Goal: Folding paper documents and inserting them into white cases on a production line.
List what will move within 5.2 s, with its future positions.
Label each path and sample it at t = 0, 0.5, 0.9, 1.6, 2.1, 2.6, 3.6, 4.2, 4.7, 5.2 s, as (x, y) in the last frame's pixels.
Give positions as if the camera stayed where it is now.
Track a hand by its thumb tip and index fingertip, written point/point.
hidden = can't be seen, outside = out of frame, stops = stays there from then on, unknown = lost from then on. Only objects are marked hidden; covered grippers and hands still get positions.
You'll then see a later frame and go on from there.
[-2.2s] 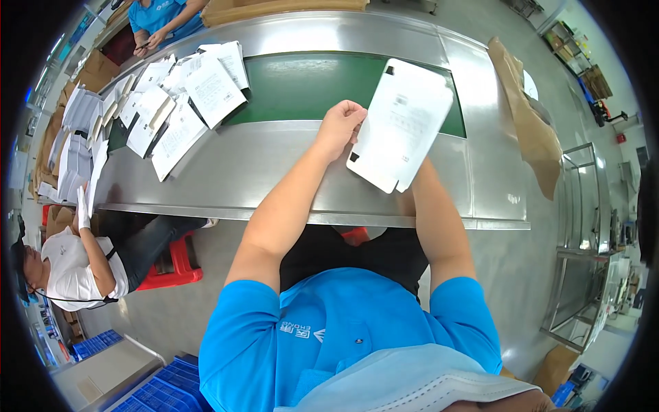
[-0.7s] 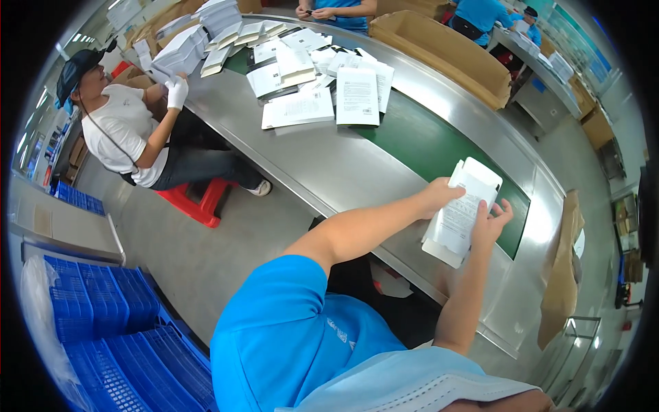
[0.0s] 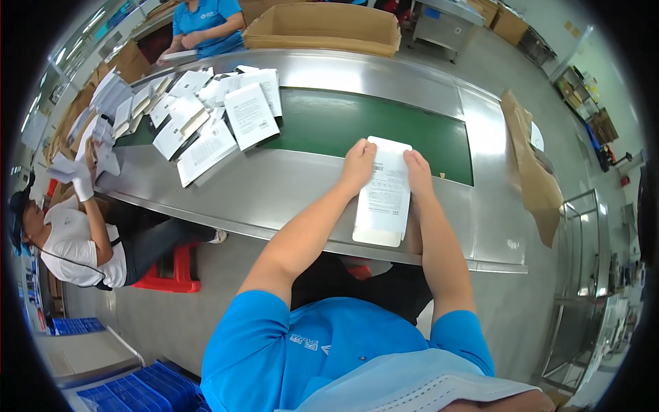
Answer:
white printed paper case: (384, 192) (391, 201) (391, 199) (344, 116) (244, 100) stops
white printed paper case: hidden hidden hidden hidden hidden hidden (373, 109) (371, 163) (370, 192) (372, 187)
left hand: (373, 145)/(372, 151) (379, 150)/(378, 153) (376, 146)/(375, 152) (325, 117)/(327, 117) (299, 116)/(283, 112) (250, 131)/(230, 122) (313, 108)/(316, 107) (329, 117)/(342, 116) (380, 157)/(377, 158) (381, 185)/(372, 155)
right hand: (405, 153)/(402, 158) (402, 156)/(400, 151) (406, 156)/(399, 155) (430, 148)/(427, 147) (400, 155)/(402, 150) (402, 156)/(404, 153) (424, 143)/(413, 141) (404, 161)/(397, 148) (387, 166)/(395, 151) (396, 160)/(391, 154)

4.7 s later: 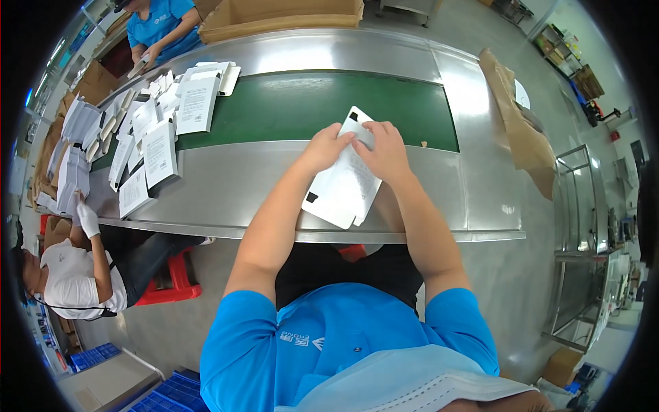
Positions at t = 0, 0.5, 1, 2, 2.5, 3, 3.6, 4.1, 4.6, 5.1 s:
white printed paper case: (347, 172) (348, 166) (357, 156) (361, 168) (361, 180) (358, 179) (223, 70) (208, 115) stops
left hand: (352, 134)/(350, 135) (357, 164)/(342, 133) (360, 151)/(354, 141) (347, 123)/(345, 118) (347, 128)/(347, 128) (344, 118)/(346, 130) (249, 98)/(249, 97) (203, 121)/(205, 119) (193, 123)/(169, 116) (158, 128)/(159, 127)
right hand: (361, 142)/(368, 125) (370, 135)/(364, 128) (382, 126)/(391, 115) (379, 126)/(375, 130) (374, 132)/(373, 129) (378, 125)/(371, 130) (395, 120)/(392, 118) (378, 130)/(380, 126) (374, 135)/(377, 131) (373, 135)/(375, 134)

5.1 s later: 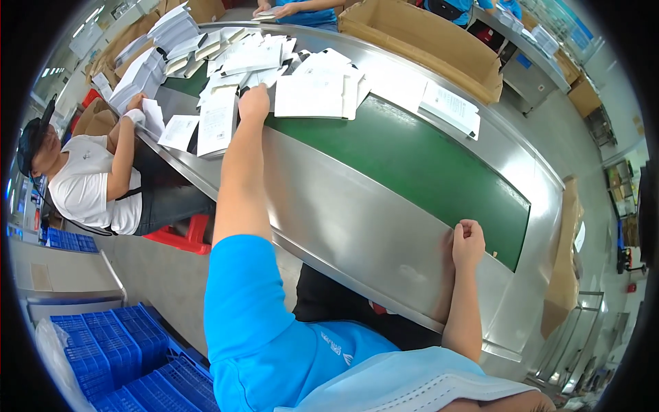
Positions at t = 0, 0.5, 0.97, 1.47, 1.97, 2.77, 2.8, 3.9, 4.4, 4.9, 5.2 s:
white printed paper case: hidden (352, 121) (412, 199) (455, 175) (449, 216) (441, 258) (441, 258) (440, 243) (438, 252) (435, 259) (432, 253)
left hand: (261, 90)/(261, 89) (357, 158)/(368, 150) (408, 259)/(431, 237) (446, 205)/(461, 196) (459, 205)/(466, 209) (458, 259)/(447, 239) (459, 258)/(451, 240) (456, 207)/(448, 204) (458, 208)/(455, 209) (452, 214)/(449, 213) (452, 204)/(448, 211)
right hand: (461, 225)/(462, 224) (459, 223)/(461, 222) (463, 217)/(467, 212) (466, 216)/(484, 201) (488, 221)/(495, 209) (471, 237)/(469, 228) (470, 235)/(470, 227) (474, 227)/(475, 220) (481, 225)/(477, 225) (474, 229)/(471, 219) (478, 224)/(469, 221)

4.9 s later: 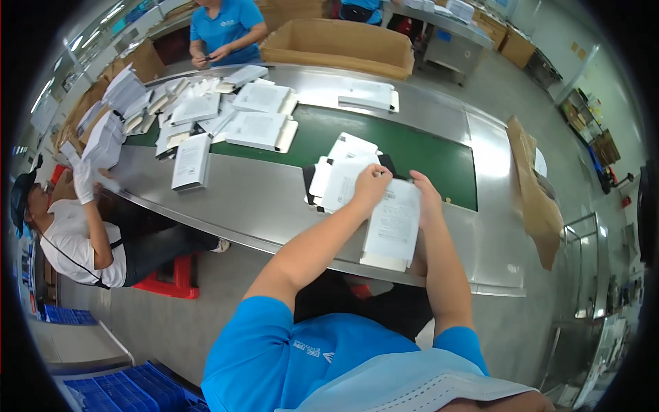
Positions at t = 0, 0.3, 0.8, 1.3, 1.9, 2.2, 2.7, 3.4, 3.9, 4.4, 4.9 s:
white printed paper case: (393, 224) (389, 219) (383, 177) (201, 120) stops
white printed paper case: (342, 183) (342, 183) (342, 183) (370, 191) (406, 188) (412, 203) (411, 217) (399, 217) (398, 198) (387, 197) (387, 205)
left hand: (388, 174)/(386, 174) (384, 165)/(383, 172) (365, 151)/(361, 149) (355, 152)/(348, 141) (344, 135)/(353, 137) (360, 153)/(369, 160) (389, 190)/(396, 190) (401, 215)/(405, 194) (406, 182)/(410, 170) (397, 167)/(392, 150) (391, 171)/(389, 175)
right hand: (416, 181)/(410, 174) (414, 172)/(405, 174) (436, 169)/(429, 165) (384, 193)/(396, 174) (425, 183)/(421, 177) (434, 183)/(435, 173) (407, 181)/(421, 170) (406, 186)/(404, 181) (431, 168)/(442, 159) (430, 172)/(432, 158) (423, 179)/(418, 181)

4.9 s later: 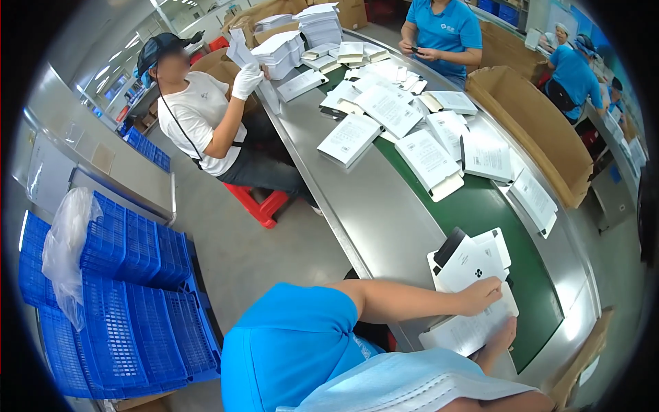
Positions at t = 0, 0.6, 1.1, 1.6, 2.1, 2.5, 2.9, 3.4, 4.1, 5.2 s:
white printed paper case: (472, 325) (461, 330) (457, 324) (457, 324) (485, 148) (412, 100) stops
white printed paper case: (468, 266) (468, 266) (468, 266) (468, 266) (468, 266) (478, 279) (522, 248) (509, 277) (472, 307) (488, 315)
left hand: (499, 295)/(495, 296) (496, 297)/(495, 294) (491, 291)/(490, 291) (500, 282)/(491, 293) (489, 227)/(494, 214) (464, 312)/(498, 288) (499, 260)/(503, 253) (494, 260)/(503, 254) (502, 280)/(502, 283) (501, 304)/(507, 300)
right hand: (511, 318)/(508, 315) (508, 313)/(508, 302) (505, 317)/(508, 305) (512, 311)/(500, 307) (521, 317)/(520, 311) (493, 304)/(509, 297) (526, 318)/(529, 306) (507, 311)/(511, 301) (506, 323)/(520, 313) (519, 313)/(535, 313)

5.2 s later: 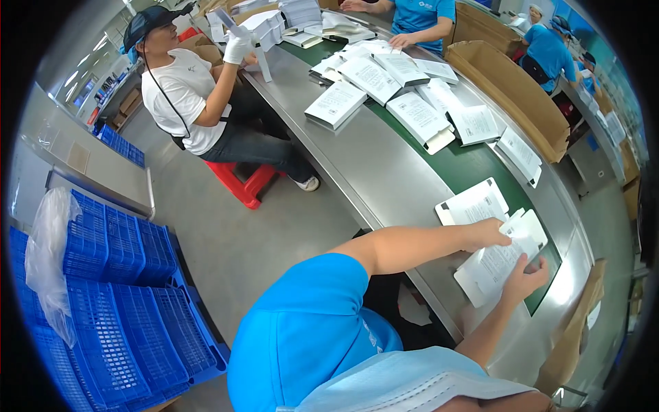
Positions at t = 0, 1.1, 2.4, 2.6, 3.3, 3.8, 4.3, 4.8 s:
white printed paper case: (500, 257) (485, 275) (474, 275) (496, 228) (368, 93) stops
white printed paper case: (472, 204) (472, 204) (472, 204) (472, 204) (491, 254) (480, 284) (486, 276) (496, 255)
left hand: (510, 247)/(514, 245) (506, 232)/(504, 235) (505, 239)/(496, 240) (499, 196)/(498, 196) (493, 233)/(493, 220) (497, 273)/(500, 262) (495, 274)/(502, 255) (515, 229)/(518, 210)
right hand: (526, 256)/(541, 255) (515, 258)/(511, 258) (523, 258)/(513, 256) (533, 271)/(527, 266) (501, 257)/(511, 253) (508, 268)/(511, 266) (521, 258)/(529, 255) (526, 266)/(540, 251)

